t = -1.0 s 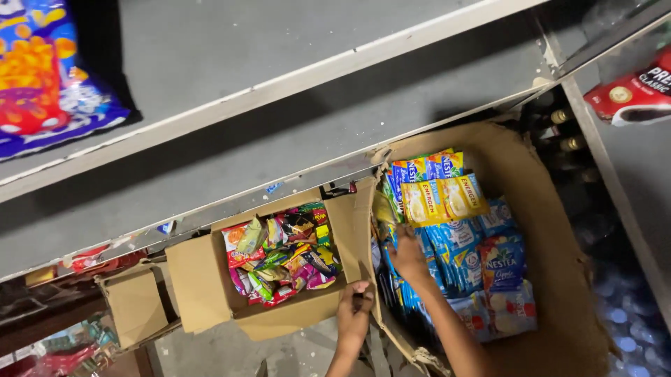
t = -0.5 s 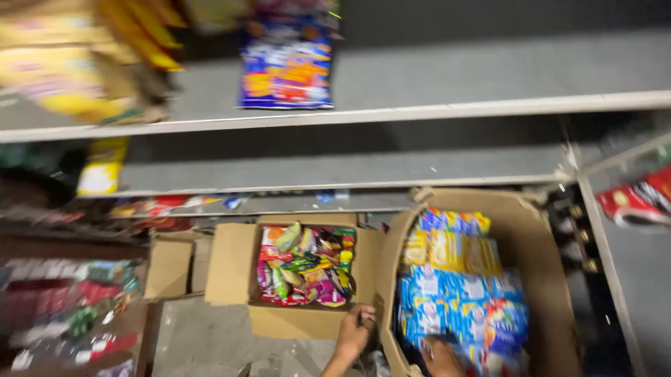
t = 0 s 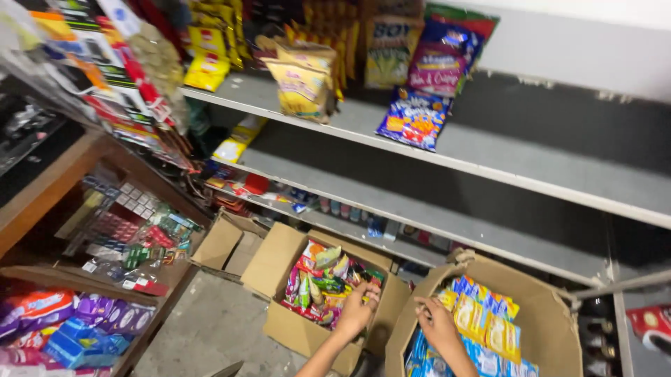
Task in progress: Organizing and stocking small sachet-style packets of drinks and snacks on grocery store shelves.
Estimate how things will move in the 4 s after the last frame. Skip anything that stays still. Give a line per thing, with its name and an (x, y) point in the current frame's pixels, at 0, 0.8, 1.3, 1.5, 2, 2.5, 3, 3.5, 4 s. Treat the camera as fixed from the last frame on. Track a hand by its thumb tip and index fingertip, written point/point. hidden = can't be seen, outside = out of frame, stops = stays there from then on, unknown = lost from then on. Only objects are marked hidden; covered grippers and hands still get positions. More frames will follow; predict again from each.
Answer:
yellow sachet strip: (239, 138) (239, 138) (239, 138) (239, 138) (239, 138) (244, 117) (249, 162) (269, 244) (330, 289)
left hand: (374, 299)/(377, 291) (307, 208)/(306, 199) (252, 180)/(251, 172) (234, 177)/(235, 173) (223, 168)/(226, 165) (224, 177)/(229, 174) (235, 179)/(251, 182) (271, 236)/(276, 230) (321, 288)/(317, 282)
right hand: (419, 311)/(417, 300) (334, 207)/(329, 199) (259, 170)/(258, 168) (247, 170)/(244, 171) (248, 143)/(253, 145) (253, 134)/(260, 135) (273, 172)/(271, 173) (301, 248)/(299, 247) (351, 296)/(360, 276)

